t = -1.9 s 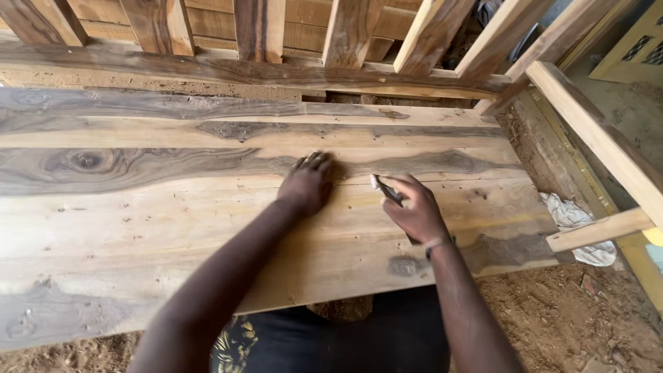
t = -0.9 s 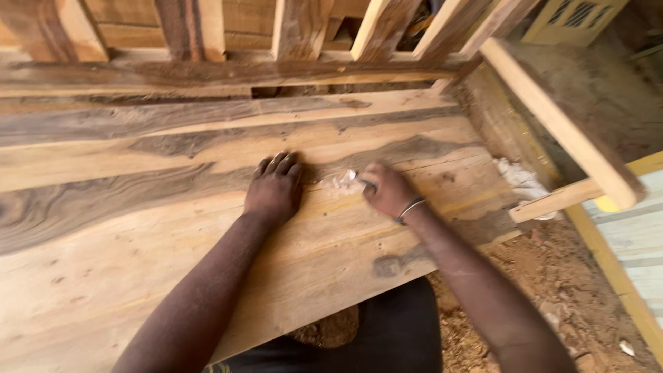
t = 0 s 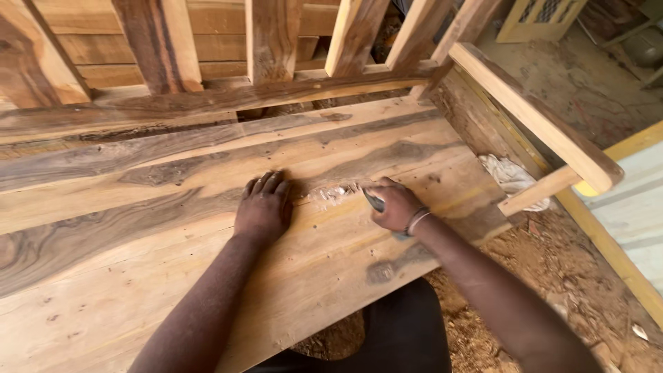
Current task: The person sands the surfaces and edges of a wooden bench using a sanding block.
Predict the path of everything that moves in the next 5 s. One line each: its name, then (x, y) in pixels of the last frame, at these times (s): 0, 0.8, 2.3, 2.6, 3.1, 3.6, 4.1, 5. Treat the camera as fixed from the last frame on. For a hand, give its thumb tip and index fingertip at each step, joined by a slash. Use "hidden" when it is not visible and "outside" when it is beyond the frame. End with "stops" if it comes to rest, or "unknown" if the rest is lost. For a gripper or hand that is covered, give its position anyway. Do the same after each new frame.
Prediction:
flat metal scraper with wood filler: (377, 204) (384, 175) (376, 186) (392, 184) (410, 178) (428, 176) (448, 173) (375, 199)
left hand: (289, 199)/(288, 176) (271, 191)/(276, 173) (282, 192)/(287, 176) stops
right hand: (373, 213)/(366, 190) (380, 193)/(364, 191) (376, 192)/(378, 180) (389, 189)/(388, 177) (404, 183)/(408, 171) (427, 185)/(425, 175) (432, 163)/(436, 166) (362, 187)/(366, 195)

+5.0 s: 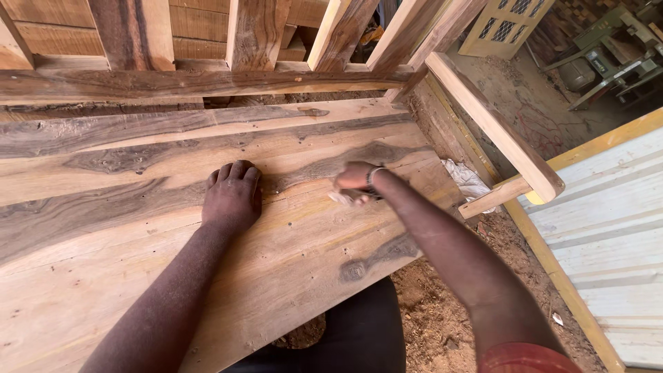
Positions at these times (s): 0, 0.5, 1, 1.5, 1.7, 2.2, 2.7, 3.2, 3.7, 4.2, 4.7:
flat metal scraper with wood filler: (350, 196) (373, 182) (424, 125) (419, 176) (417, 175) (406, 189) (411, 176) (418, 176) (420, 174) (428, 175) (433, 166)
left hand: (259, 188)/(257, 173) (261, 185)/(260, 174) (273, 167)/(266, 141) (283, 171)/(268, 143) (303, 166)/(291, 130) (321, 159)/(322, 124) (344, 159)/(338, 127) (392, 160)/(397, 144) (388, 156)/(395, 140) stops
right hand: (338, 184)/(341, 191) (365, 178)/(370, 185) (438, 109)/(414, 103) (436, 165)/(418, 160) (433, 167)/(417, 164) (419, 178)/(405, 178) (408, 176)/(410, 160) (425, 184)/(411, 173) (426, 182)/(412, 174) (437, 183)/(422, 174) (443, 176)/(428, 161)

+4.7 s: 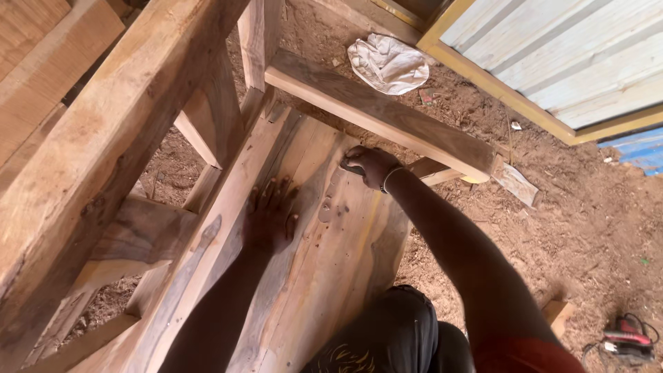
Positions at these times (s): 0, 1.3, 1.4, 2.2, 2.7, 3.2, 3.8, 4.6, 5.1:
flat metal scraper with wood filler: (353, 166) (354, 164) (356, 168) (345, 182) (340, 241) (354, 150) (370, 195) (365, 162) (345, 154)
left hand: (294, 215)/(294, 185) (293, 213)/(294, 184) (293, 213)/(294, 185) (294, 216)/(296, 188) (293, 217)/(295, 190) (291, 220)/(295, 194) (288, 217)/(287, 192) (284, 224)/(288, 196) (284, 226)/(288, 198)
right hand: (367, 177)/(346, 161) (357, 171)/(346, 156) (366, 179)/(352, 165) (337, 175)/(343, 178) (327, 242)/(334, 243) (349, 160)/(354, 158) (367, 195)/(360, 176) (371, 173)/(363, 160) (364, 162)/(341, 157)

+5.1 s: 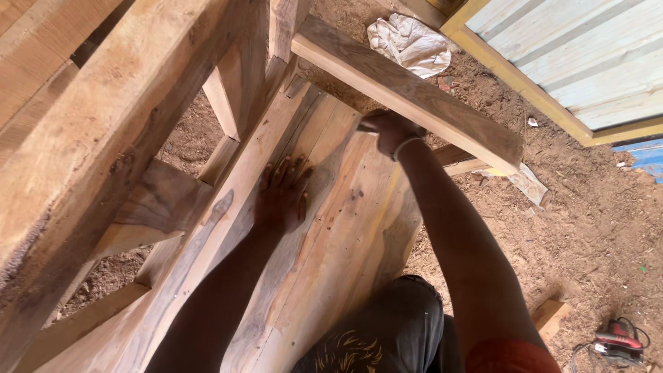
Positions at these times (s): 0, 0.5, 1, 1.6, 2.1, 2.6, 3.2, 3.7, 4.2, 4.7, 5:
flat metal scraper with wood filler: (369, 126) (381, 126) (417, 128) (371, 113) (417, 123) (382, 267) (356, 196) (367, 183) (374, 166) (374, 168) (353, 197)
right hand: (388, 136)/(364, 129) (387, 134)/(380, 129) (406, 137)/(411, 135) (375, 118)/(375, 117) (402, 136)/(406, 134) (395, 258)/(381, 232) (361, 207)/(345, 190) (378, 190)/(357, 177) (391, 180)/(374, 167) (363, 167)/(372, 170) (344, 193)/(354, 193)

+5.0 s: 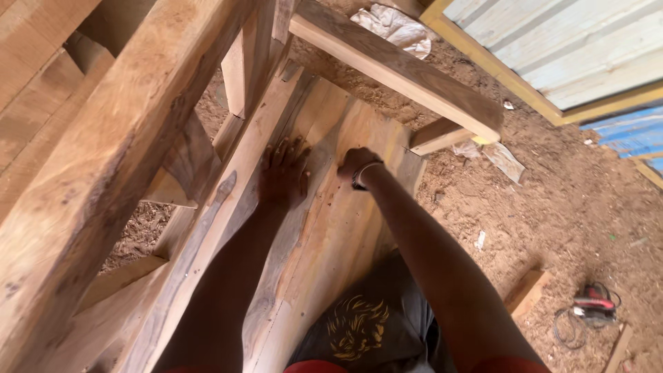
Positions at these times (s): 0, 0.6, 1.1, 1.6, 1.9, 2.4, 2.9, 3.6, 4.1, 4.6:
flat metal scraper with wood filler: (352, 175) (350, 166) (354, 185) (338, 172) (352, 179) (346, 177) (337, 167) (357, 178) (351, 165) (342, 166)
right hand: (344, 171)/(352, 171) (353, 171)/(341, 155) (362, 199)/(355, 184) (338, 175)/(338, 171) (352, 186)/(353, 181) (344, 187)/(347, 186) (334, 164)/(343, 165) (354, 186)/(343, 178) (361, 178)/(345, 165) (341, 169)/(342, 166)

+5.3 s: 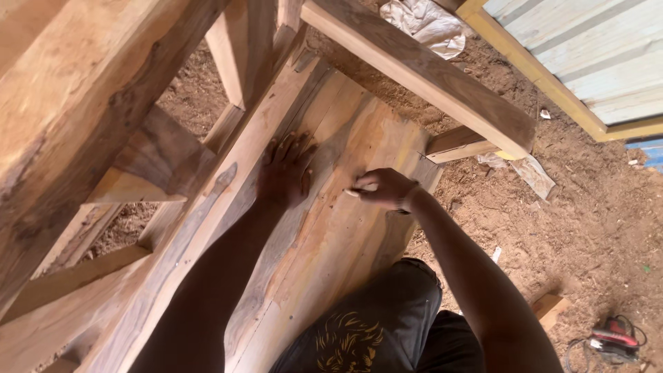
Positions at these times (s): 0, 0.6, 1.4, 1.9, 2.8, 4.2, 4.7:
flat metal scraper with wood filler: (365, 191) (372, 180) (372, 195) (367, 182) (377, 219) (396, 158) (398, 139)
right hand: (359, 195)/(353, 186) (373, 180)/(362, 162) (375, 211)/(363, 191) (360, 179)/(363, 175) (362, 213)/(365, 218) (412, 169)/(391, 157) (418, 156)/(399, 143)

